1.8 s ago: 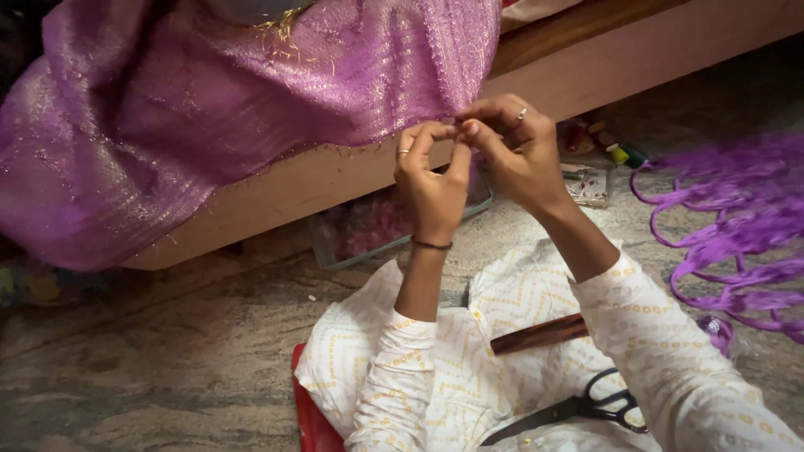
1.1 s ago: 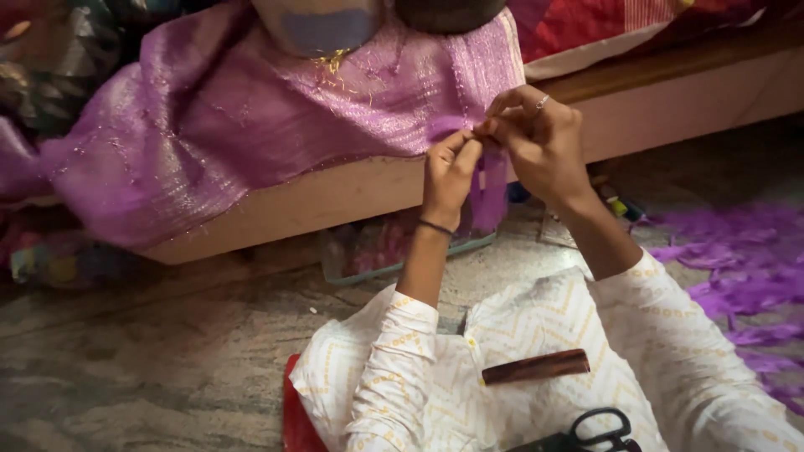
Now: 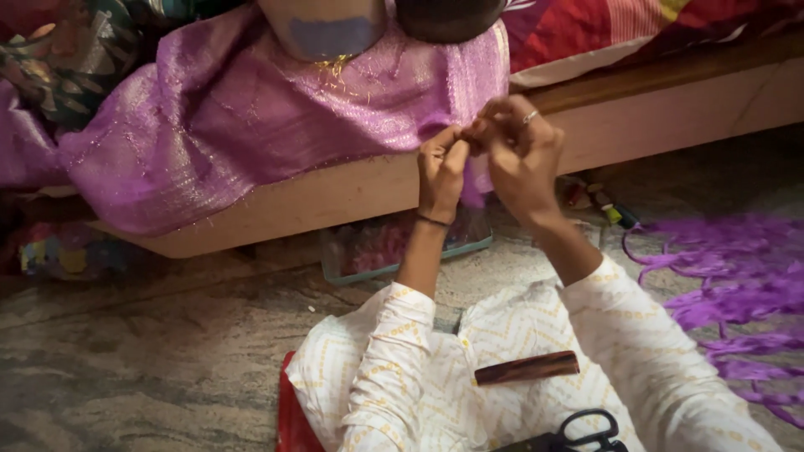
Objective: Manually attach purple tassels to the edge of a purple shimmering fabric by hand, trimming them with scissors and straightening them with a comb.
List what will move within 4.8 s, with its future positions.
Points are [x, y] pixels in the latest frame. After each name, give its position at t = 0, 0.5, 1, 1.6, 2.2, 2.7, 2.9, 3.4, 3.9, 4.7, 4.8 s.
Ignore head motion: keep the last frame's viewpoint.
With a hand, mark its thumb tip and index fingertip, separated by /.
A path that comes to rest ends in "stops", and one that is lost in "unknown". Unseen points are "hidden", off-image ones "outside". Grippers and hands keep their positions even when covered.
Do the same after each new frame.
purple shimmering fabric: [276, 113] [269, 110] [271, 111] [267, 114] [266, 115] [268, 117] [268, 116] [260, 118] [259, 117] [270, 118] [273, 117]
left hand: [464, 141]/[478, 146] [461, 142]/[473, 138] [457, 145]/[469, 142] [460, 149]/[477, 146] [466, 142]/[477, 132] [462, 139]/[474, 122] [459, 148]/[470, 143] [464, 139]/[478, 130] [463, 129]/[474, 129] [469, 132]/[478, 128] [470, 133]/[465, 111]
right hand: [484, 116]/[481, 114] [486, 114]/[483, 107] [488, 111]/[483, 110] [481, 113]/[480, 111] [469, 119]/[472, 120] [473, 118]/[468, 117] [465, 117]/[469, 116] [470, 125]/[467, 121] [469, 124]/[469, 113] [475, 102]/[470, 107] [472, 106]/[469, 102]

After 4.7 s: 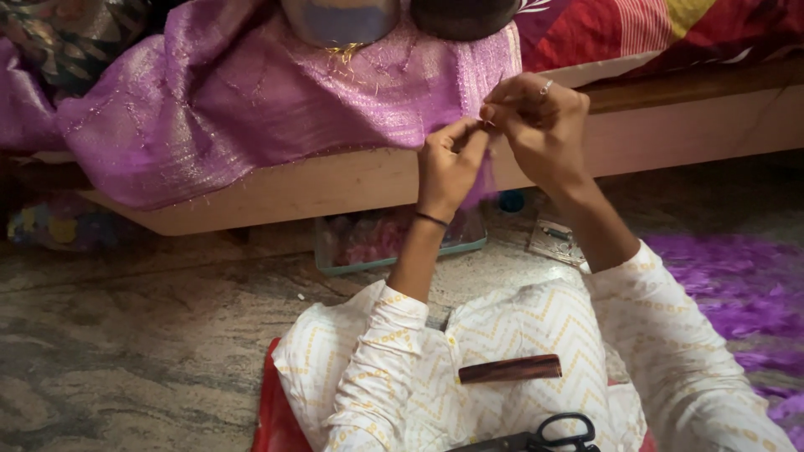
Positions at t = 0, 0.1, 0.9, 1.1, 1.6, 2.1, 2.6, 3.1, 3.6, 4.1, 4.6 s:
purple thread tassel: [481, 178] [482, 180] [487, 179] [497, 177] [495, 169] [491, 172] [495, 184] [491, 170] [490, 168] [477, 155] [477, 130]
left hand: [485, 130]/[494, 127] [486, 131]/[483, 108] [483, 140]/[490, 129] [486, 141]/[499, 129] [450, 131]/[493, 127] [483, 140]/[498, 129] [490, 145]/[506, 135] [485, 128]/[496, 136] [477, 123]/[498, 131] [472, 123]/[490, 137] [468, 125]/[486, 133]
right hand: [496, 100]/[491, 104] [492, 103]/[490, 99] [486, 118]/[487, 112] [491, 114]/[489, 110] [497, 112]/[495, 108] [494, 118]/[494, 114] [497, 117]/[497, 113] [493, 125]/[490, 117] [502, 92]/[498, 92] [500, 67]/[493, 64] [500, 35]/[497, 34]

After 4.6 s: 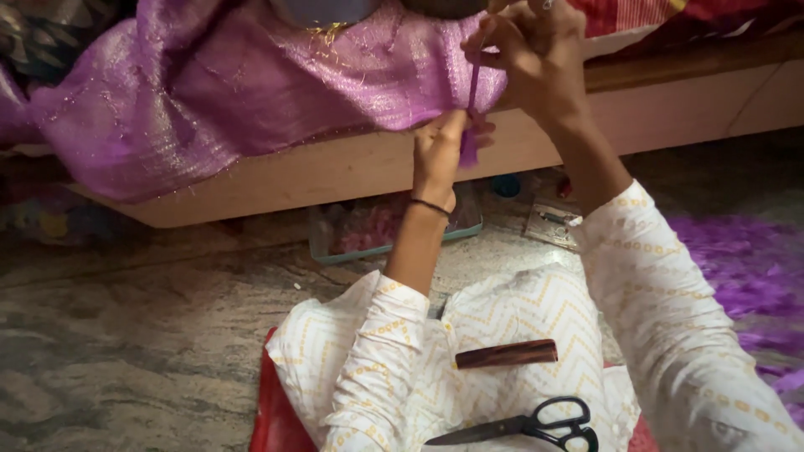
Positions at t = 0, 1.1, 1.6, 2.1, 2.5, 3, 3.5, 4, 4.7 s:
purple thread tassel: [471, 116] [462, 107] [460, 101] [466, 102] [476, 109] [483, 106] [468, 165] [461, 161] [466, 152]
left hand: [462, 111]/[481, 118] [450, 119]/[469, 132] [448, 116]/[468, 128] [455, 119]/[474, 125] [454, 132]/[479, 126] [461, 138]/[464, 119] [462, 147]/[449, 144] [458, 156]/[444, 164] [445, 133]/[468, 135]
right hand: [493, 13]/[490, 12] [492, 15]/[494, 6] [490, 3]/outside outside/[498, 2] outside/[498, 8] [532, 33]/[531, 19] [483, 213]/[482, 212] [476, 146]/[467, 147] [467, 163]/[456, 168]

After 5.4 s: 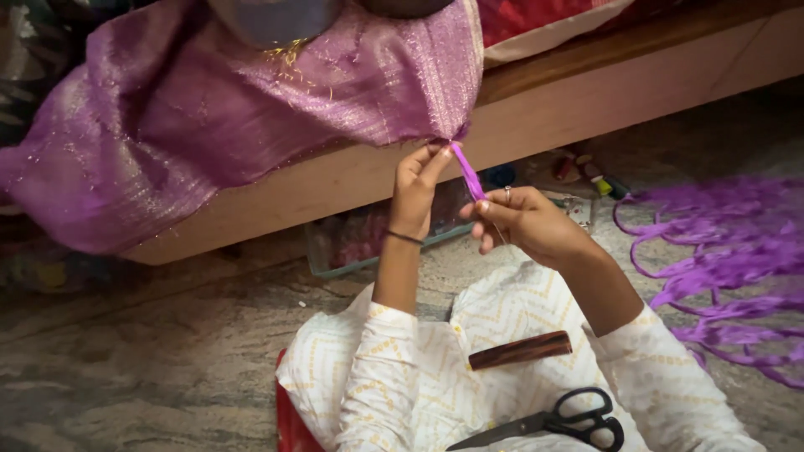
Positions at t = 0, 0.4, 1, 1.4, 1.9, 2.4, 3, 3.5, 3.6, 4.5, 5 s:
brown comb: [520, 350] [520, 350] [520, 350] [520, 350] [520, 350] [520, 350] [507, 307] [523, 144] [519, 166] [533, 169] [544, 165]
purple shimmering fabric: [251, 110] [257, 113] [255, 116] [261, 104] [263, 106] [275, 110] [257, 109] [257, 108] [256, 106] [247, 100] [262, 110]
left hand: [447, 151]/[457, 149] [453, 151]/[450, 145] [450, 154]/[462, 150] [452, 161]/[460, 158] [453, 143]/[465, 137] [456, 145]/[473, 149] [445, 139]/[461, 144] [447, 142]/[463, 144] [445, 139]/[461, 143] [447, 134]/[463, 136] [462, 147]/[472, 145]
right hand: [484, 202]/[467, 215] [491, 214]/[482, 230] [470, 220]/[463, 232] [454, 139]/[444, 149] [463, 158]/[448, 159] [497, 253]/[488, 247] [527, 305]/[504, 302] [541, 140]/[517, 133] [543, 163]/[517, 152] [552, 175]/[537, 163] [544, 159]/[515, 151]

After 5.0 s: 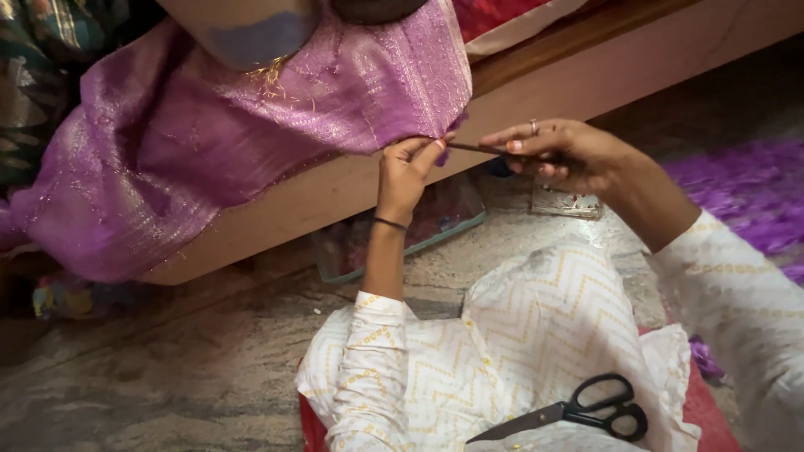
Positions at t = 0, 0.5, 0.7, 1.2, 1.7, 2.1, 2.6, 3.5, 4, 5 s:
purple thread tassel: [443, 154] [447, 168] [446, 154] [438, 163] [440, 173] [438, 157] [440, 158] [435, 169] [432, 173] [431, 166]
brown comb: [509, 153] [513, 161] [509, 151] [500, 159] [488, 158] [494, 162] [492, 165] [509, 197] [469, 133] [463, 172]
purple shimmering fabric: [245, 129] [243, 128] [247, 131] [229, 125] [239, 127] [232, 122] [234, 125] [228, 128] [233, 128] [222, 127]
left hand: [439, 144]/[449, 141] [438, 144]/[451, 145] [443, 145]/[451, 142] [432, 143]/[446, 142] [433, 141]/[444, 138] [428, 143]/[443, 142] [430, 142]/[444, 144] [428, 140]/[442, 134] [422, 140]/[437, 141] [419, 139]/[434, 140]
right hand: [516, 147]/[490, 142] [518, 159]/[496, 152] [516, 147]/[491, 142] [509, 160]/[486, 150] [510, 154]/[480, 148] [505, 163]/[479, 153] [508, 162]/[482, 157] [527, 205]/[518, 191] [479, 150]/[449, 138] [489, 173]/[477, 163]

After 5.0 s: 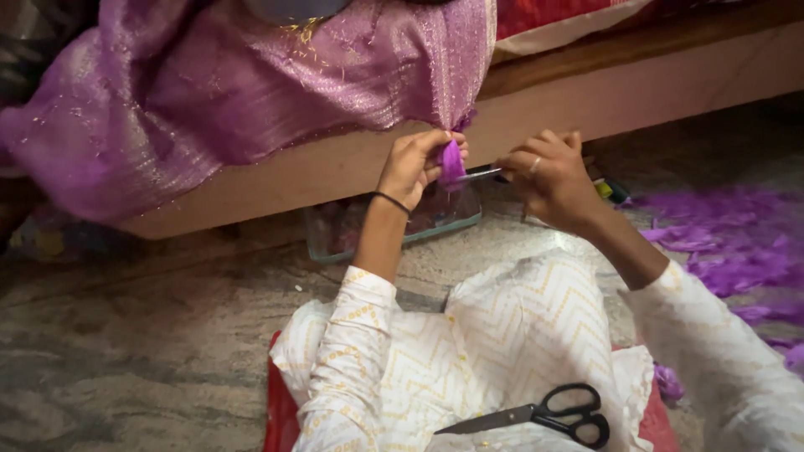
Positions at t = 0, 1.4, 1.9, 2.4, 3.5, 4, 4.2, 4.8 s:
purple thread tassel: [451, 163] [442, 172] [439, 146] [441, 155] [401, 126] [432, 147] [444, 156] [442, 154]
brown comb: [500, 171] [490, 345] [465, 356] stops
purple shimmering fabric: [249, 88] [249, 88] [246, 84] [244, 90] [231, 84] [233, 77] [244, 81] [246, 74]
left hand: [444, 134]/[458, 138] [438, 147]/[448, 146] [428, 157]/[429, 145] [440, 144]/[450, 148] [424, 142]/[423, 146] [430, 132]/[432, 129] [439, 132]/[440, 132] [438, 132]/[440, 132]
right hand: [509, 178]/[500, 166] [486, 309]/[476, 284] [442, 145]/[431, 155] [445, 164]/[434, 169] [398, 105]/[395, 96] unknown

